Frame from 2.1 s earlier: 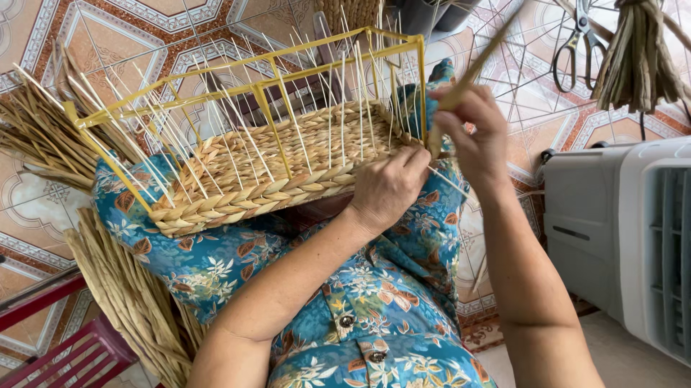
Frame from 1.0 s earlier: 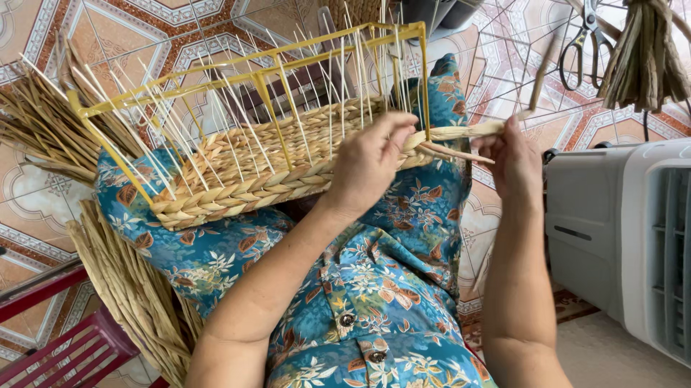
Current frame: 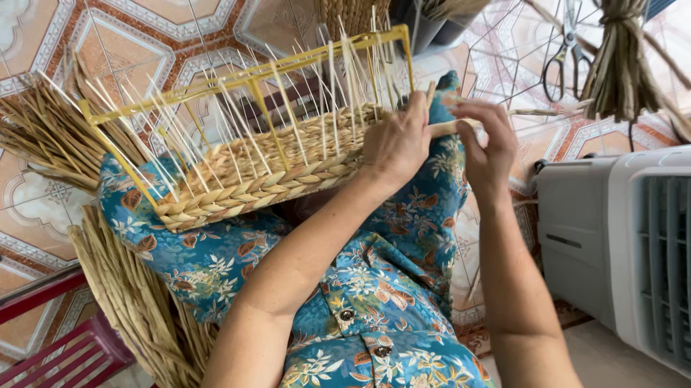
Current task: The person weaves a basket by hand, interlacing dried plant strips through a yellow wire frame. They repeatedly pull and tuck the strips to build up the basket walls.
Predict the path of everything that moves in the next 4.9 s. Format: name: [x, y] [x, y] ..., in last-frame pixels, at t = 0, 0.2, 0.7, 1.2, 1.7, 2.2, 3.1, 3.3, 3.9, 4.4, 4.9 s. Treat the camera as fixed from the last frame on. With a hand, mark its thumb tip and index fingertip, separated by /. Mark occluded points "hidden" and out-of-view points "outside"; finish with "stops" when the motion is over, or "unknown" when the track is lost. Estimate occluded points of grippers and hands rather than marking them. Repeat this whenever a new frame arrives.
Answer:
woven basket with yellow wire frame: [272, 138] [266, 123] [362, 146] [331, 165] [329, 164] [332, 164] [314, 163] [314, 163] [314, 163] [327, 163] [332, 164]
dried plant strip: [475, 122] [537, 67] [381, 308] [333, 344] [310, 359] [308, 358] [285, 345] [308, 332] [294, 353] [313, 352] [309, 361]
dried plant strip: hidden hidden hidden hidden hidden hidden hidden hidden [170, 279] [423, 308] [263, 273]
left hand: [434, 123]/[423, 114] [418, 72]/[402, 72] [250, 230]/[242, 204] [245, 259]/[235, 251] [247, 260]/[236, 256] [252, 255]/[261, 246] [195, 266]/[185, 251] [163, 244]/[154, 244] [166, 310]/[149, 293] [243, 272]/[224, 257] [243, 278]/[223, 276]
right hand: [460, 126]/[461, 116] [477, 130]/[477, 113] [464, 196]/[451, 154] [440, 203]/[439, 197] [260, 256]/[246, 262] [282, 265]/[281, 257] [323, 315]/[292, 323] [345, 299]/[301, 304] [282, 295]/[273, 237] [367, 268]/[363, 247] [282, 282]/[274, 270]

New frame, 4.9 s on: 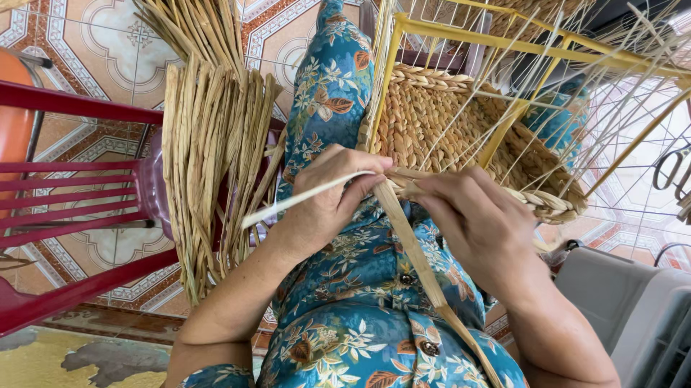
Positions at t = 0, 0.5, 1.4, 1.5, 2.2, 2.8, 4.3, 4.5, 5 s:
woven basket with yellow wire frame: [486, 129] [488, 131] [479, 119] [481, 116] [485, 115] [483, 115] [480, 118] [481, 120] [473, 120]
dried plant strip: [432, 282] [429, 286] [467, 227] [468, 229] [447, 261] [456, 262] [440, 206] [427, 192] [573, 201]
dried plant strip: [416, 185] [517, 230] [504, 150] [543, 106] [480, 179] [562, 143] [504, 195] [614, 235] [462, 211]
left hand: [387, 182]/[382, 168] [383, 200]/[375, 191] [405, 168]/[396, 158] [402, 166]/[392, 157] [424, 172]/[427, 165] [409, 159]/[407, 153] [416, 163]/[407, 150] [435, 210]/[438, 179] [422, 175]/[417, 156]
right hand: [427, 202]/[433, 187] [398, 184]/[400, 165] [517, 158]/[485, 150] [461, 169]/[454, 157] [477, 202]/[497, 164] [612, 198]/[644, 168] [432, 222]/[439, 188] [457, 210]/[452, 185] [460, 167]/[460, 153]

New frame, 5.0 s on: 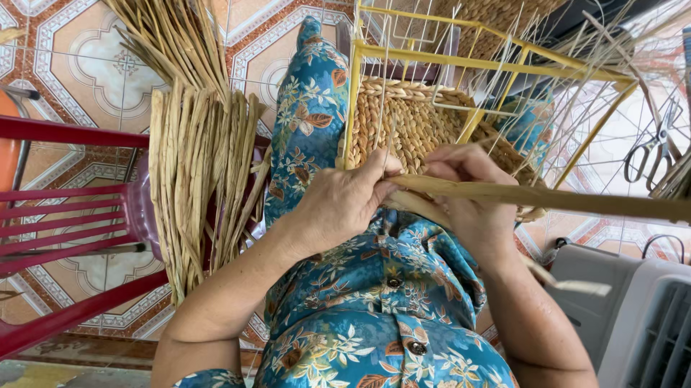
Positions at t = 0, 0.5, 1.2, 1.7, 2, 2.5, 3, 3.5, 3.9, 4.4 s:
dried plant strip: [540, 198] [470, 196] [504, 202] [551, 227] [560, 216] [583, 253] [474, 235] [475, 232] [475, 187] [454, 90]
dried plant strip: [437, 213] [438, 212] [419, 217] [539, 257] [544, 262] [546, 267] [494, 184] [517, 199] [545, 199] [578, 200]
left hand: [397, 181]/[391, 163] [408, 176]/[412, 170] [416, 182]/[417, 153] [429, 188]/[428, 178] [418, 182]/[415, 178] [409, 186]/[414, 178] [430, 186]/[437, 177] [407, 165]/[399, 151] [440, 205]/[435, 181] [432, 183]/[425, 169]
right hand: [435, 170]/[433, 158] [430, 196]/[443, 164] [424, 245]/[436, 223] [447, 192]/[449, 190] [446, 184]/[451, 176] [442, 176]/[446, 166] [475, 196]/[491, 167] [504, 213]/[514, 199] [493, 191]/[497, 177] [473, 168]/[468, 143]

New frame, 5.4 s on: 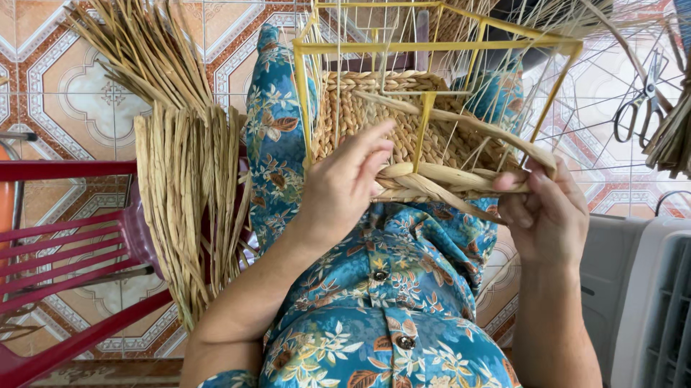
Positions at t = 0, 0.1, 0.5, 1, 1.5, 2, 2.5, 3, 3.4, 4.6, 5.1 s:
woven basket with yellow wire frame: [410, 119] [410, 117] [407, 115] [403, 114] [403, 123] [402, 117] [407, 113] [404, 115] [403, 117] [392, 117] [392, 116]
dried plant strip: [507, 140] [517, 152] [506, 194] [537, 196] [453, 208] [481, 221] [468, 192] [556, 260] [547, 152] [550, 106] [496, 165]
dried plant strip: [448, 197] [448, 197] [455, 201] [501, 226] [515, 160] [476, 177] [476, 172] hidden hidden [469, 179] [483, 203]
left hand: [386, 160]/[388, 129] [380, 168]/[365, 133] [388, 193]/[398, 160] [407, 192]/[432, 165] [418, 181]/[417, 172] [440, 179]/[451, 165] [457, 192]/[450, 155] [424, 177]/[434, 162] [442, 165]/[436, 159] [452, 166]/[444, 161] [463, 164]/[453, 161]
right hand: [533, 174]/[524, 162] [549, 181]/[542, 169] [578, 184]/[565, 181] [569, 251]/[541, 237] [459, 152]/[450, 151] [489, 181]/[502, 158] [478, 207]/[488, 195] [443, 173]/[457, 158] [464, 177]/[465, 174] [487, 180]/[486, 169] [489, 170]/[494, 156]

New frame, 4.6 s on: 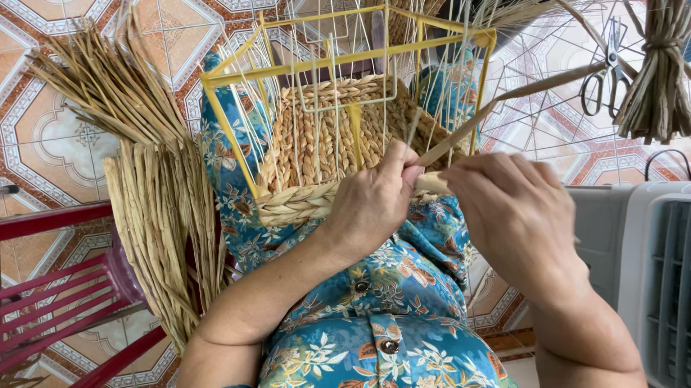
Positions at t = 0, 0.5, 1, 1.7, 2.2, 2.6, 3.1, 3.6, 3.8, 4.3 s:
dried plant strip: [507, 97] [461, 164] [462, 169] [449, 183] [472, 190] [494, 197] [463, 182] [458, 129] [475, 96] [510, 167]
dried plant strip: [434, 183] [454, 204] [474, 205] [515, 120] [561, 142] [483, 164] [514, 156] [484, 173] [479, 190] [498, 180]
left hand: [419, 169]/[410, 165] [429, 166]/[419, 164] [410, 157]/[406, 127] [441, 166]/[433, 156] [453, 163]/[446, 153] [440, 157]/[451, 153] [435, 178]/[437, 126] [448, 158]/[434, 155] [453, 154]/[442, 151] [449, 143]/[442, 115]
right hand: [451, 183]/[448, 171] [454, 171]/[457, 156] [508, 169]/[520, 153] [458, 163]/[457, 139] [454, 169]/[456, 158] [498, 170]/[499, 163] [488, 196]/[495, 183] [490, 142]/[479, 124] [474, 136]/[461, 120] [500, 165]/[509, 159]

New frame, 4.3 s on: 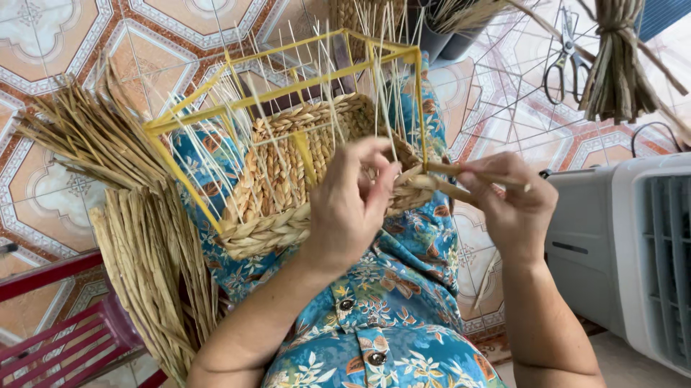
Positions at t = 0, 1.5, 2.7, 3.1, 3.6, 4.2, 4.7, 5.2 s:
woven basket with yellow wire frame: [302, 153] [302, 160] [309, 153] [312, 156] [331, 146] [325, 152] stops
dried plant strip: [453, 192] [419, 195] [365, 277] [363, 281] [376, 270] [373, 269] [367, 267] [367, 267]
dried plant strip: hidden hidden hidden hidden hidden [165, 283] [80, 302] [260, 306]
left hand: [401, 162]/[389, 137] [417, 149]/[401, 132] [420, 173]/[413, 164] [389, 198]/[376, 180] [221, 226]/[221, 214] [176, 260]/[170, 260] [82, 302]/[83, 286] [257, 316]/[246, 284]
right hand: [460, 173]/[468, 166] [423, 180]/[430, 151] [427, 159]/[423, 156] [414, 174]/[406, 168] [461, 166]/[459, 147] [462, 158]/[454, 155] [506, 147]/[493, 146] [401, 297]/[407, 246]

